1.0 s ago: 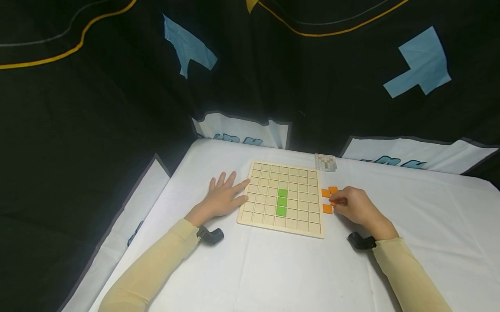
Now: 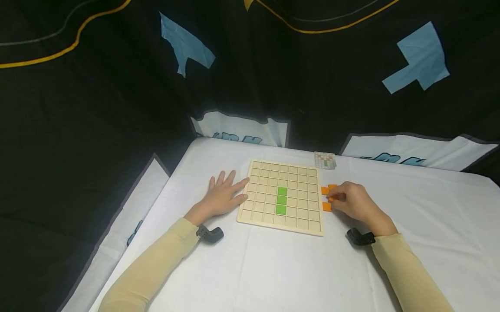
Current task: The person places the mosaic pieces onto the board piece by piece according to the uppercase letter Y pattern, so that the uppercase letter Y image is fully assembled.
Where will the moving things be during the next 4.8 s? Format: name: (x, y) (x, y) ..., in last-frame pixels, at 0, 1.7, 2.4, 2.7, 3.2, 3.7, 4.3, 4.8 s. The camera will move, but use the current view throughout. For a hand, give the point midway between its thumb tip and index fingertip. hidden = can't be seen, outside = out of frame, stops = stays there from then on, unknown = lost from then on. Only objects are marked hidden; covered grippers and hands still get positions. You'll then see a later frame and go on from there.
orange square mosaic tile: (331, 199) (278, 179) (272, 182) stops
right hand: (323, 199) (269, 180) (265, 181) (265, 182) (265, 182) (265, 181) (274, 177) (298, 175)

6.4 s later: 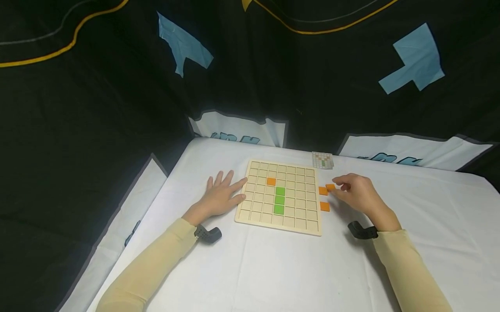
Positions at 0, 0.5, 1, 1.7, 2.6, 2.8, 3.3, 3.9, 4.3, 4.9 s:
orange square mosaic tile: (330, 187) (330, 187) (330, 187) (330, 189) (331, 190) (331, 190) (316, 189) (287, 175) (272, 172) (263, 173)
right hand: (327, 186) (327, 185) (323, 188) (322, 190) (323, 190) (323, 191) (308, 188) (279, 176) (266, 176) (257, 176)

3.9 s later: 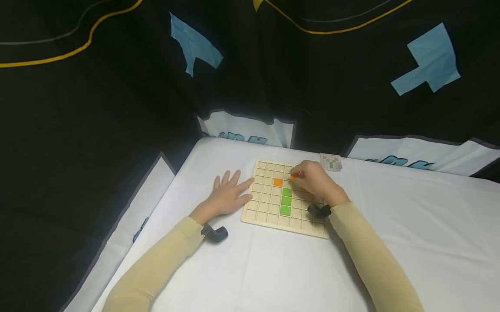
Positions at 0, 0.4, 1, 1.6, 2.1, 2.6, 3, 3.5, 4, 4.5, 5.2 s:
orange square mosaic tile: (295, 176) (279, 173) (270, 174) stops
right hand: (286, 176) (273, 177) (264, 176) (262, 175) (262, 175) (264, 174) (280, 174) (309, 180) (319, 185) (321, 189) (322, 192)

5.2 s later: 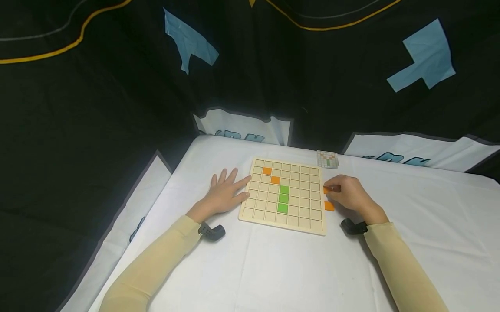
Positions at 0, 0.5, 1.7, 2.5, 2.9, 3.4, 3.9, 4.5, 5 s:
orange square mosaic tile: (327, 191) (327, 191) (327, 191) (318, 185) (307, 182) (299, 181) (295, 182) stops
right hand: (319, 189) (320, 191) (320, 191) (311, 184) (300, 182) (292, 181) (287, 181) stops

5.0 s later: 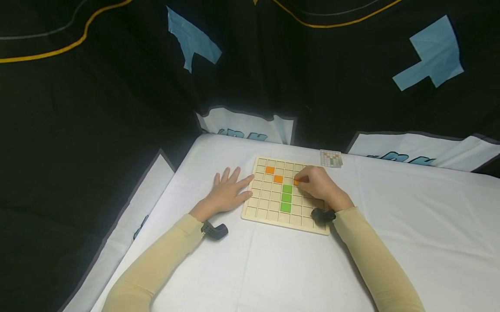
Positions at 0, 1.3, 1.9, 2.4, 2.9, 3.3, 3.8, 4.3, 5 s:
right hand: (290, 180) (291, 180) (302, 182) (318, 192) (326, 200) (325, 203) stops

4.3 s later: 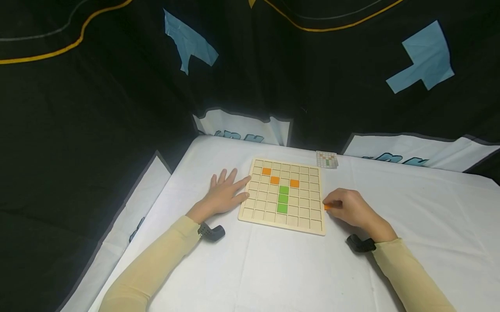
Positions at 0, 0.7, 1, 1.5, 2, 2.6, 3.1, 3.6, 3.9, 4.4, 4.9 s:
orange square mosaic tile: (328, 206) (328, 206) (328, 206) (329, 199) (323, 183) (311, 176) (304, 177) stops
right hand: (320, 206) (319, 206) (319, 206) (321, 199) (315, 184) (304, 177) (297, 176) (296, 176) (296, 176) (297, 176) (303, 177)

